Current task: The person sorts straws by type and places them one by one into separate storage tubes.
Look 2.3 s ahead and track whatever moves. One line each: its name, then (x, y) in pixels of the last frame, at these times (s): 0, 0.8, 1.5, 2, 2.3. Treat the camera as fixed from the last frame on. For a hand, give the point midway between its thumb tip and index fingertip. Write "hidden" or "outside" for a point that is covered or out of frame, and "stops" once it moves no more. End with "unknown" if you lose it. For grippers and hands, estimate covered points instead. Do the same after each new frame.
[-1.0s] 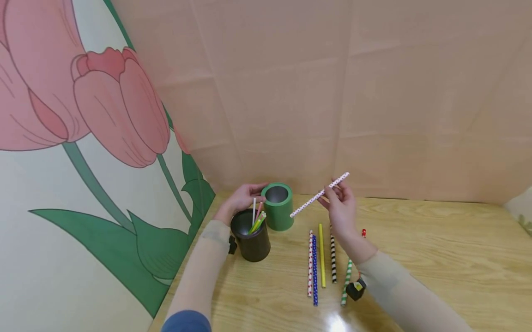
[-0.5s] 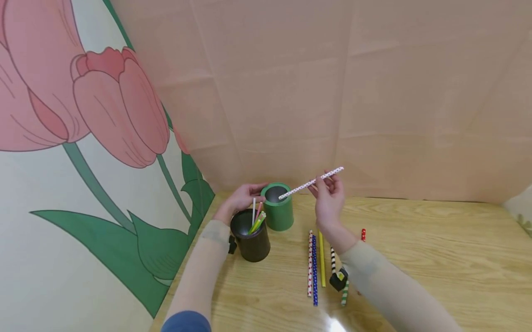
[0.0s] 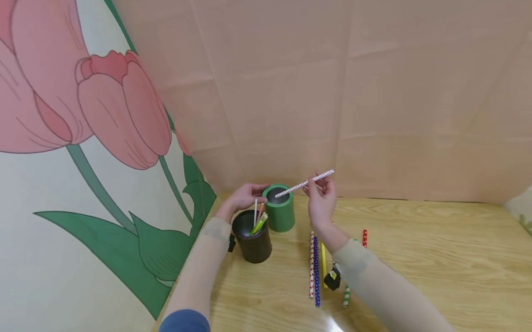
white straw with small dots: (304, 184) (300, 185) (288, 193) stops
right hand: (323, 177) (316, 178) (314, 179) (324, 181) (334, 189)

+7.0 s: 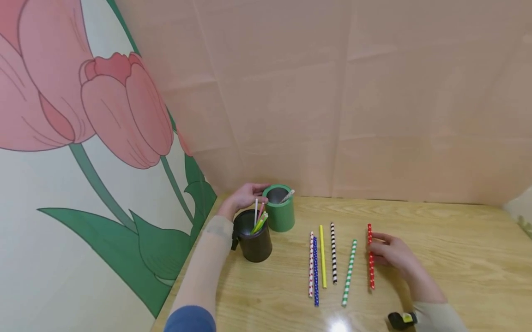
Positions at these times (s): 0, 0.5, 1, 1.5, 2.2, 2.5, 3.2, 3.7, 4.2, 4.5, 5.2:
red straw with white dots: (371, 256) (364, 240) (339, 207) (326, 196) (313, 187) (306, 183) (300, 177) (295, 183) (285, 199) stops
right hand: (381, 241) (374, 226) (357, 201) (345, 190) (330, 183) (321, 178) (313, 171) (308, 176) (307, 177) (310, 178) (326, 186)

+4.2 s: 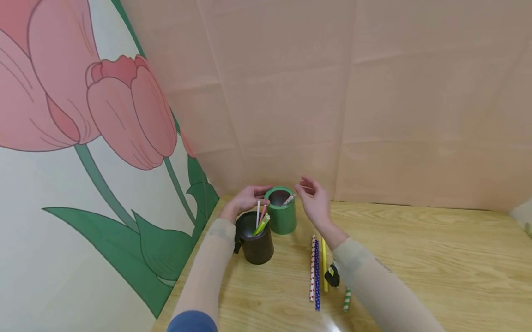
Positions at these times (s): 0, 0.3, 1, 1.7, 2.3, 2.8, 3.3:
green and white striped straw: (347, 299) (347, 299) (347, 299) (347, 299) (347, 299) (347, 284) (346, 284)
right hand: (309, 181) (312, 183) (328, 191) (355, 233) (366, 254) (364, 260) (362, 262)

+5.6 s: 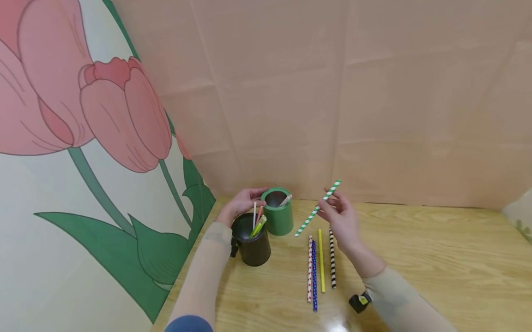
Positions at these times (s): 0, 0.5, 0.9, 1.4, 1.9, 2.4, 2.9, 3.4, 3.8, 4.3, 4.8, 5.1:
green and white striped straw: (318, 208) (309, 197) (303, 191) (299, 189) (294, 193) (290, 196) (284, 201) stops
right hand: (332, 195) (324, 186) (318, 183) (311, 181) (304, 187) (299, 191) (303, 190) (311, 190) (325, 192) (340, 215) (344, 234) (342, 242)

